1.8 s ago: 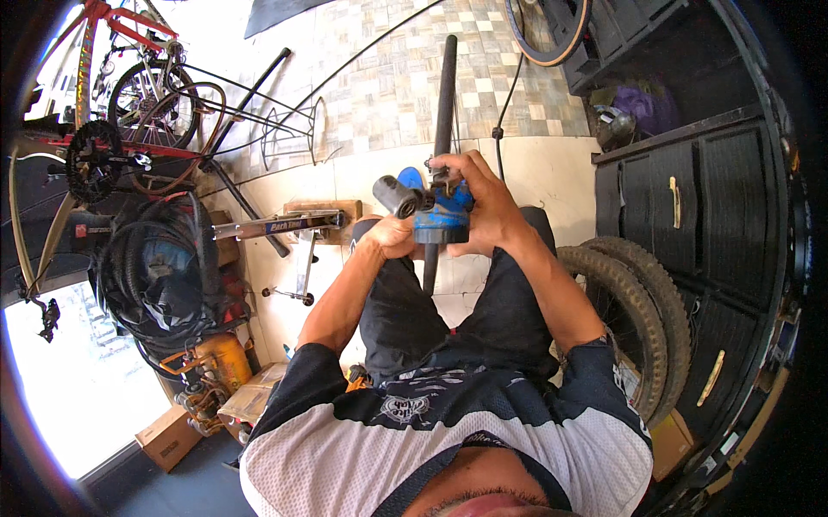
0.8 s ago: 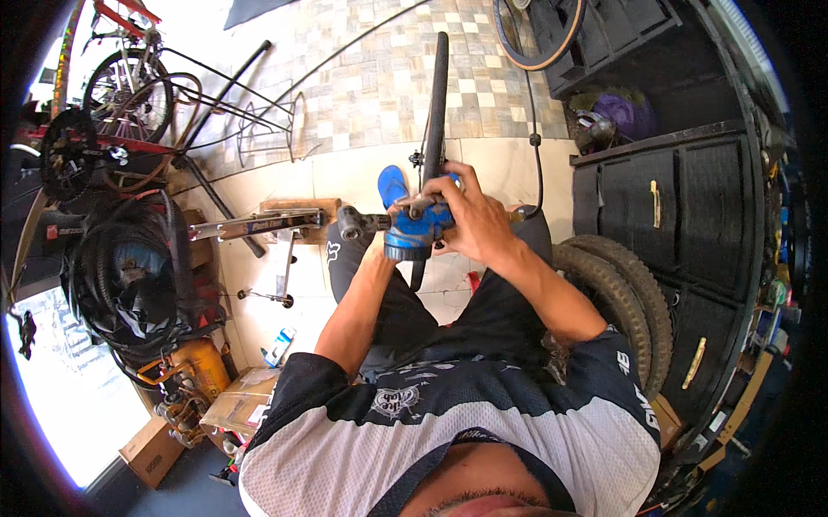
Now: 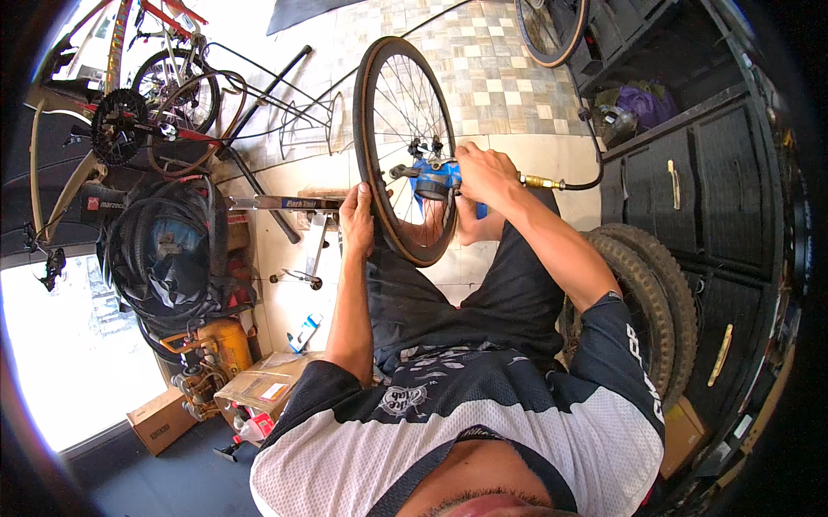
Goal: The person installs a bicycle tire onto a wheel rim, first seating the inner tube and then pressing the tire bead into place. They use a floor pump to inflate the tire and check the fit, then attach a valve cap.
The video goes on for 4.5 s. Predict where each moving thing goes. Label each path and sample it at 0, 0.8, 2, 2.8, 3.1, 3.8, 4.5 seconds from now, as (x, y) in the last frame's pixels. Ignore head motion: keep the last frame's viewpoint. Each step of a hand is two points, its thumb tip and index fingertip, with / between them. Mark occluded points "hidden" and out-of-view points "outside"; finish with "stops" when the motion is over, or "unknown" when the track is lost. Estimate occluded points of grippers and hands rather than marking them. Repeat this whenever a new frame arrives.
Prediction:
bicycle wheel with black and tan tire: (406, 150) (408, 147) (411, 149) (416, 145) (417, 131) (433, 139) (423, 132)
blue tire inflator with pressure gauge and hose: (442, 180) (437, 175) (437, 178) (499, 139) (717, 94) (757, 142) (747, 139)
left hand: (362, 184)/(379, 184) (368, 170)/(378, 183) (369, 171)/(381, 182) (370, 156)/(359, 162) (370, 115)/(353, 114) (399, 114)/(380, 113) (384, 81)/(382, 104)
right hand: (472, 184)/(467, 160) (464, 181)/(461, 159) (467, 181)/(463, 164) (505, 147)/(506, 118) (679, 79)/(707, 98) (737, 116)/(749, 152) (431, 66)/(443, 78)

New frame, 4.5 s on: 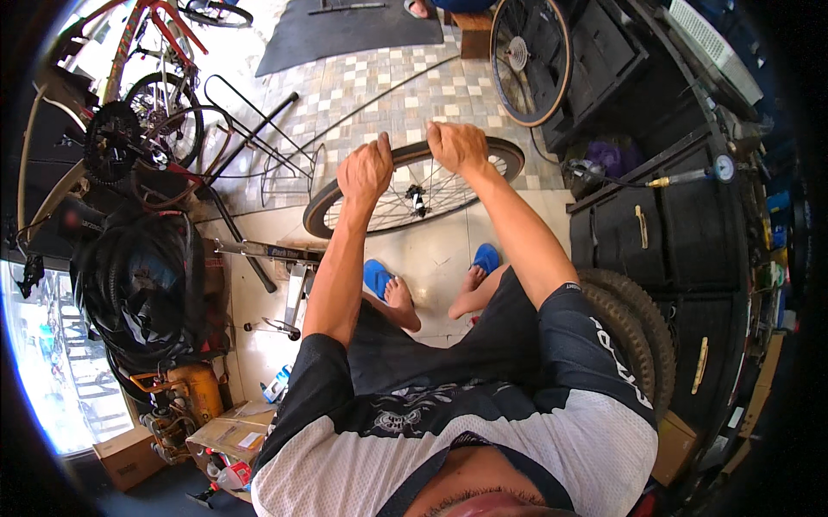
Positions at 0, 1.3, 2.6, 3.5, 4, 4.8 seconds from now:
bicycle wheel with black and tan tire: (415, 189) (433, 193) (446, 209) (452, 198) (471, 210) (441, 220)
left hand: (385, 137)/(379, 159) (404, 182)/(392, 157) (414, 155)/(406, 175) (436, 174)/(425, 162) (387, 214)/(379, 199) (409, 162)/(402, 180)
right hand: (428, 126)/(436, 138) (456, 167)/(465, 143) (464, 149)/(474, 169) (457, 168)/(462, 150) (507, 189)/(517, 165) (464, 154)/(472, 175)

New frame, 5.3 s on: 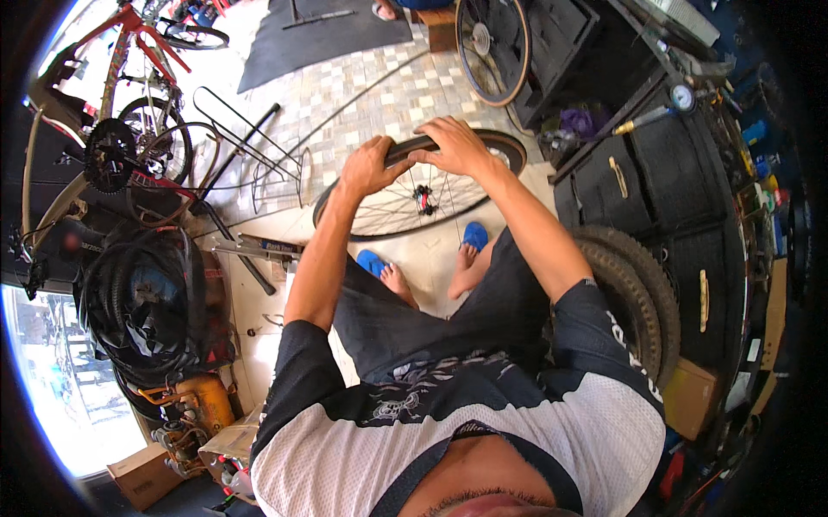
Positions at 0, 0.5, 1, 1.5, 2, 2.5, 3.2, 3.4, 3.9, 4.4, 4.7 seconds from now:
left hand: (406, 156)/(390, 151) (397, 167)/(382, 155) (366, 178)/(362, 162) (377, 140)/(366, 160) (389, 139)/(382, 155) (387, 153)/(372, 139) (347, 218)/(339, 207) (354, 191)/(347, 181) (398, 143)/(384, 158) (397, 139)/(387, 157) (416, 157)/(403, 144)
right hand: (417, 150)/(424, 129) (416, 157)/(417, 135) (493, 146)/(500, 123) (418, 129)/(434, 140) (437, 128)/(446, 138) (412, 147)/(414, 118) (458, 161)/(468, 134) (493, 153)/(506, 128) (427, 129)/(447, 141) (441, 123)/(454, 141) (425, 152)/(430, 128)

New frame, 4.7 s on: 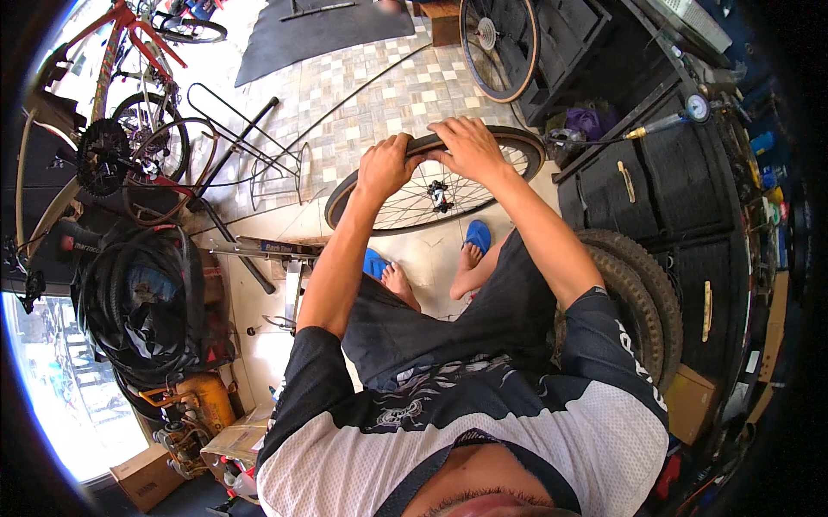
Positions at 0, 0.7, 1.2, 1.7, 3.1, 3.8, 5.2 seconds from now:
bicycle wheel with black and tan tire: (436, 185) (449, 190) (425, 194) (427, 188) (409, 200) (428, 193) (448, 182)
left hand: (422, 158)/(408, 145) (378, 197)/(366, 186) (407, 165)/(387, 163) (379, 145)/(379, 163) (410, 162)/(408, 150) (414, 162)/(393, 171) (373, 180)/(371, 169)
right hand: (431, 154)/(437, 128) (460, 161)/(474, 135) (427, 146)/(450, 151) (437, 125)/(454, 144) (484, 148)/(491, 118) (443, 138)/(454, 143) (501, 147)/(510, 122)

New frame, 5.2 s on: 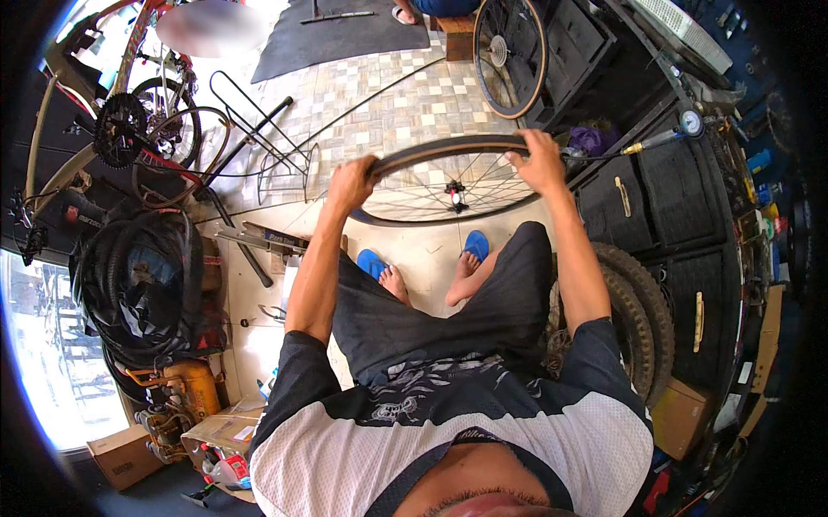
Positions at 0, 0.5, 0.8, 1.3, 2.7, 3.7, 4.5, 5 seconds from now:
bicycle wheel with black and tan tire: (452, 184) (433, 193) (433, 192) (443, 185) (415, 179) (405, 170) (396, 181) (396, 183)
blue tire inflator with pressure gauge and hose: (677, 132) (677, 132) (677, 132) (677, 132) (694, 126) (446, 205) (424, 193) (421, 191)
left hand: (380, 177)/(380, 166) (404, 148)/(389, 165) (395, 143)/(389, 161) (370, 193)/(360, 187) (389, 200)/(374, 177) (383, 196)/(374, 188) (363, 155)/(380, 169) (367, 157)/(382, 172)
right hand: (503, 153)/(513, 131) (452, 138)/(463, 154) (458, 135)/(466, 154) (508, 126)/(515, 137) (675, 108)/(674, 108) (470, 208)/(463, 191) (448, 192)/(444, 178) (448, 192)/(444, 177)

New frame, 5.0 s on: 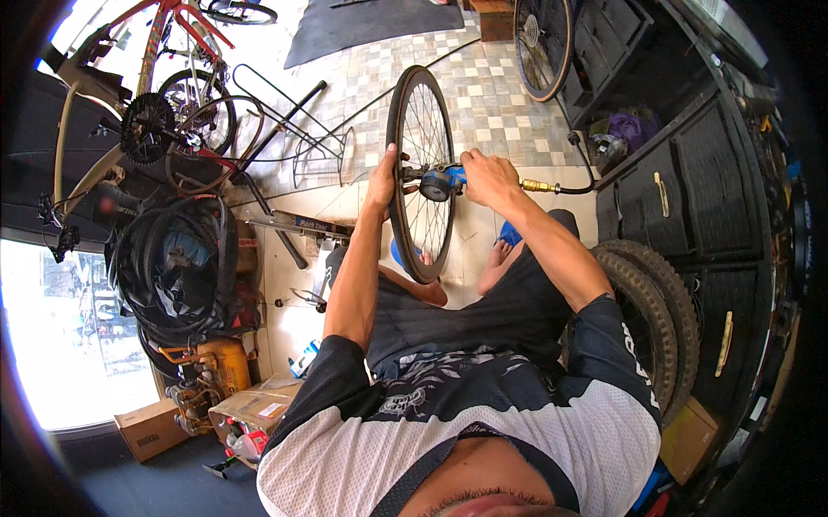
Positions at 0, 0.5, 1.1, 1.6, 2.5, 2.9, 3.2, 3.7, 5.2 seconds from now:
bicycle wheel with black and tan tire: (422, 172) (422, 173) (424, 173) (425, 173) (424, 179) (422, 175) (424, 170) (428, 164) (447, 163)
blue tire inflator with pressure gauge and hose: (446, 181) (448, 178) (456, 180) (461, 177) (462, 181) (460, 177) (474, 172) (700, 116) (735, 139)
left hand: (390, 145)/(409, 159) (395, 145)/(409, 158) (404, 144)/(416, 160) (407, 141)/(417, 158) (407, 145)/(418, 161) (404, 141)/(416, 157) (406, 139)/(393, 137) (384, 128)/(367, 132) (414, 113)/(399, 109)
right hand: (477, 181)/(472, 165) (477, 176)/(475, 163) (483, 180)/(479, 166) (477, 187)/(476, 178) (476, 192)/(476, 183) (475, 187)/(476, 181) (490, 184)/(491, 159) (673, 102)/(693, 113) (780, 267)/(783, 262)

